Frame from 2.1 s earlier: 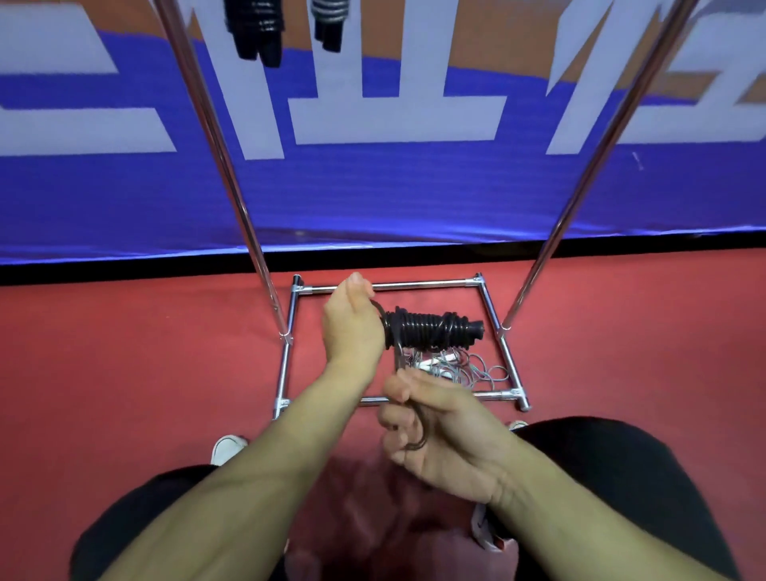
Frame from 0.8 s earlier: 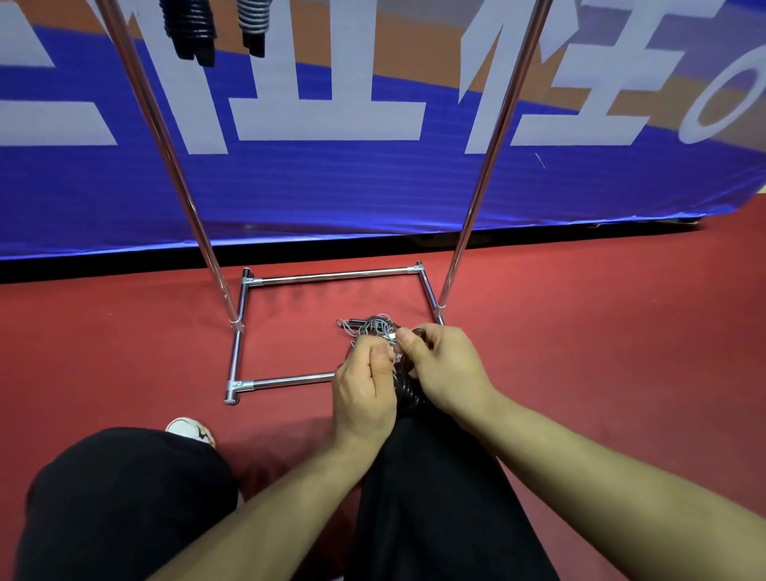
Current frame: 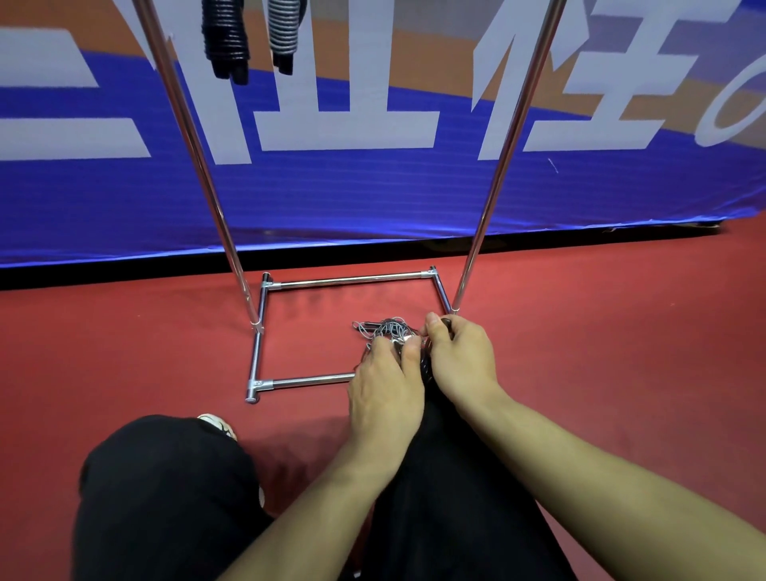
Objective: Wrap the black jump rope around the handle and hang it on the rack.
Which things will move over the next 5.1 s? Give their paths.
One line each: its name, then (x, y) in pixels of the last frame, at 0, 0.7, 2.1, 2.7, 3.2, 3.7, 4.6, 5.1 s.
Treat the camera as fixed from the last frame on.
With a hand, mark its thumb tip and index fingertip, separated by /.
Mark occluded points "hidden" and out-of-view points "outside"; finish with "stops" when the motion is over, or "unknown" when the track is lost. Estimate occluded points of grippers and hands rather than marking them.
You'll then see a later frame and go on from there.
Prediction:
black jump rope: (427, 371) (422, 369) (419, 366) (414, 368) (408, 364) (405, 357) (385, 363) (359, 358)
left hand: (414, 334)/(400, 359) (396, 353)/(393, 361) (402, 359)/(385, 332) (390, 339)/(382, 321) (383, 350)/(376, 338) (385, 354)/(385, 340) (365, 360)/(374, 364) (321, 294)/(342, 282)
right hand: (433, 313)/(421, 335) (395, 306)/(405, 336) (396, 304)/(401, 313) (397, 328)/(374, 297) (386, 342)/(380, 332) (388, 345)/(378, 319) (362, 371)/(365, 354) (331, 293)/(318, 309)

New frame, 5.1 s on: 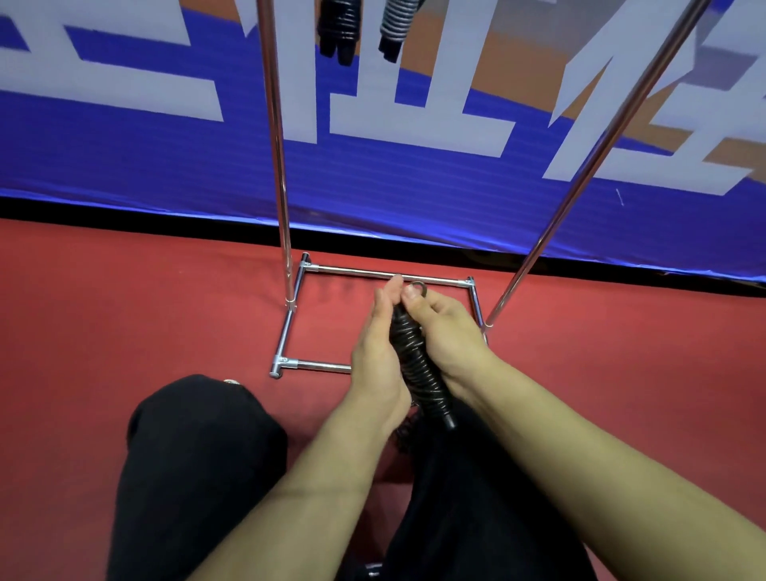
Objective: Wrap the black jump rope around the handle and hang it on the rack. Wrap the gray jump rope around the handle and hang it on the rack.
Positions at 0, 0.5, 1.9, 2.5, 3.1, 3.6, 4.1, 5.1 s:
black jump rope: (418, 363) (461, 389) (690, 126) outside outside outside outside outside
left hand: (394, 291)/(411, 283) (437, 302)/(423, 305) (474, 93)/(486, 124) (526, 81)/(514, 108) outside outside (412, 79)/(420, 83) (379, 320)/(384, 316)
right hand: (400, 292)/(385, 305) (435, 261)/(418, 275) (532, 98)/(493, 107) (545, 48)/(521, 52) outside outside (508, 90)/(494, 104) (406, 325)/(402, 327)

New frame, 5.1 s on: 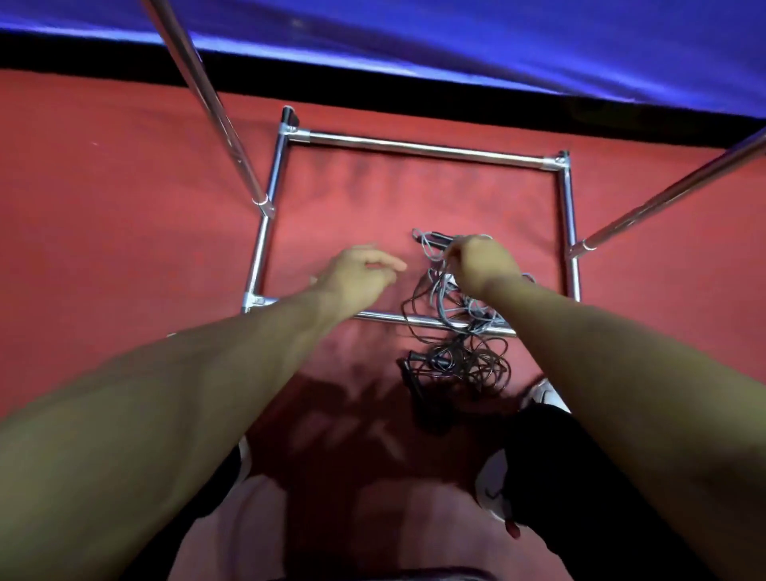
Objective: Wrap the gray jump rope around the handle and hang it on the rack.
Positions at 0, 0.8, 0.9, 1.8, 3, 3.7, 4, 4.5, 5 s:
gray jump rope with black handles: (445, 254) (421, 250) (424, 241) hidden (482, 211) (231, 156) (269, 182) (361, 292) (289, 270)
left hand: (407, 275)/(417, 266) (329, 267)/(342, 260) (328, 262)/(346, 254) unknown
right hand: (456, 264)/(447, 264) (406, 233)/(400, 223) (410, 226)/(404, 217) unknown

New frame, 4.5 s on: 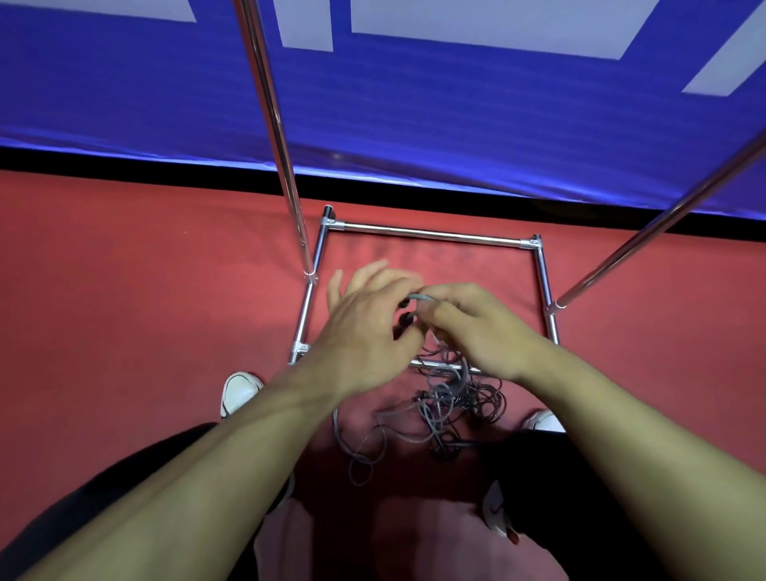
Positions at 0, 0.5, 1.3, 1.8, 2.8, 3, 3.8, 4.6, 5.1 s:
gray jump rope with black handles: (409, 314) (373, 305) (348, 308) (359, 291) (403, 283) (410, 283) (385, 287) (399, 287) (403, 323)
left hand: (419, 321)/(428, 288) (395, 283)/(424, 283) (363, 274)/(380, 285) (364, 265)/(386, 267) (377, 265)/(381, 278) (380, 265)/(411, 268) (338, 212)/(343, 265) (347, 236)/(368, 270) (365, 248)/(376, 288)
right hand: (416, 303)/(427, 331) (449, 304)/(434, 295) (466, 374)/(456, 306) (412, 291)/(438, 314) (416, 266)/(392, 273) (426, 261)/(409, 272) (366, 319)/(357, 337) (397, 276)/(381, 314) (411, 329)/(392, 324)

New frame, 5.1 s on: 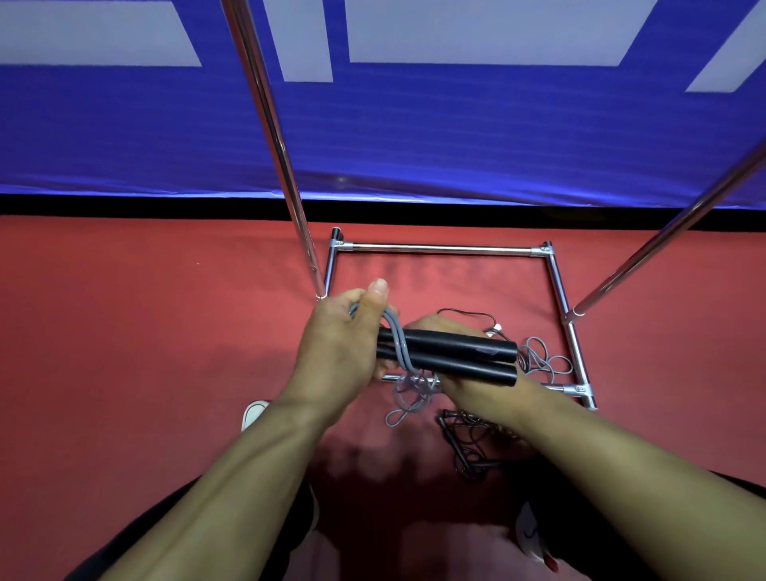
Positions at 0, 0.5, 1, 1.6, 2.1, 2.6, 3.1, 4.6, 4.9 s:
gray jump rope with black handles: (421, 351) (439, 398) (394, 306) (387, 297) (403, 307) (426, 386) (389, 318) (436, 347) (432, 341)
left hand: (379, 278)/(392, 317) (423, 330)/(384, 372) (345, 265)/(352, 319) (319, 256)/(333, 298) (344, 260)/(345, 300) (392, 306)/(365, 342) (335, 253)/(331, 303) (387, 271)/(381, 333) (381, 262)/(389, 308)
right hand: (429, 355)/(410, 351) (431, 314)/(454, 314) (419, 356)/(422, 332) (410, 347)/(389, 351) (423, 359)/(406, 359) (439, 335)/(424, 326) (429, 366)/(440, 359) (409, 334)/(439, 402) (411, 333)/(447, 391)

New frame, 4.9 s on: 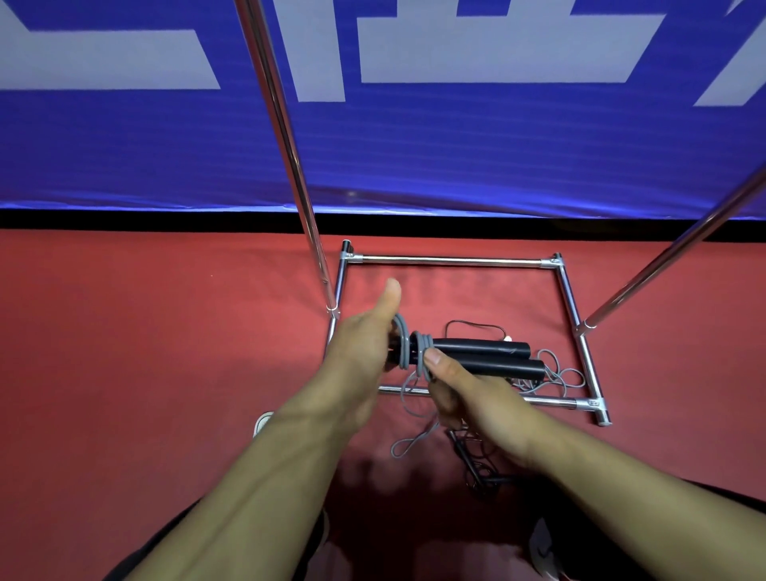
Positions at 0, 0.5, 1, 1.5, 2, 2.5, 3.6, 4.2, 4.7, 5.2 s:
gray jump rope with black handles: (445, 356) (463, 352) (444, 362) (450, 398) (445, 410) (414, 338) (443, 373) (403, 330) (402, 326) (415, 316)
left hand: (395, 278)/(403, 323) (409, 294)/(424, 292) (381, 285)/(410, 281) (407, 306)/(430, 321) (404, 320)/(423, 336) (344, 291)/(366, 294) (386, 283)/(410, 297) (328, 278)/(351, 282) (315, 281)/(341, 280) (323, 280)/(348, 279)
right hand: (425, 348)/(460, 405) (432, 352)/(459, 415) (450, 383)/(428, 354) (471, 358)/(448, 340) (482, 301)/(484, 287) (438, 437)/(438, 420) (438, 366)/(433, 363) (434, 393)/(458, 397) (428, 368)/(401, 373) (436, 364)/(421, 401)

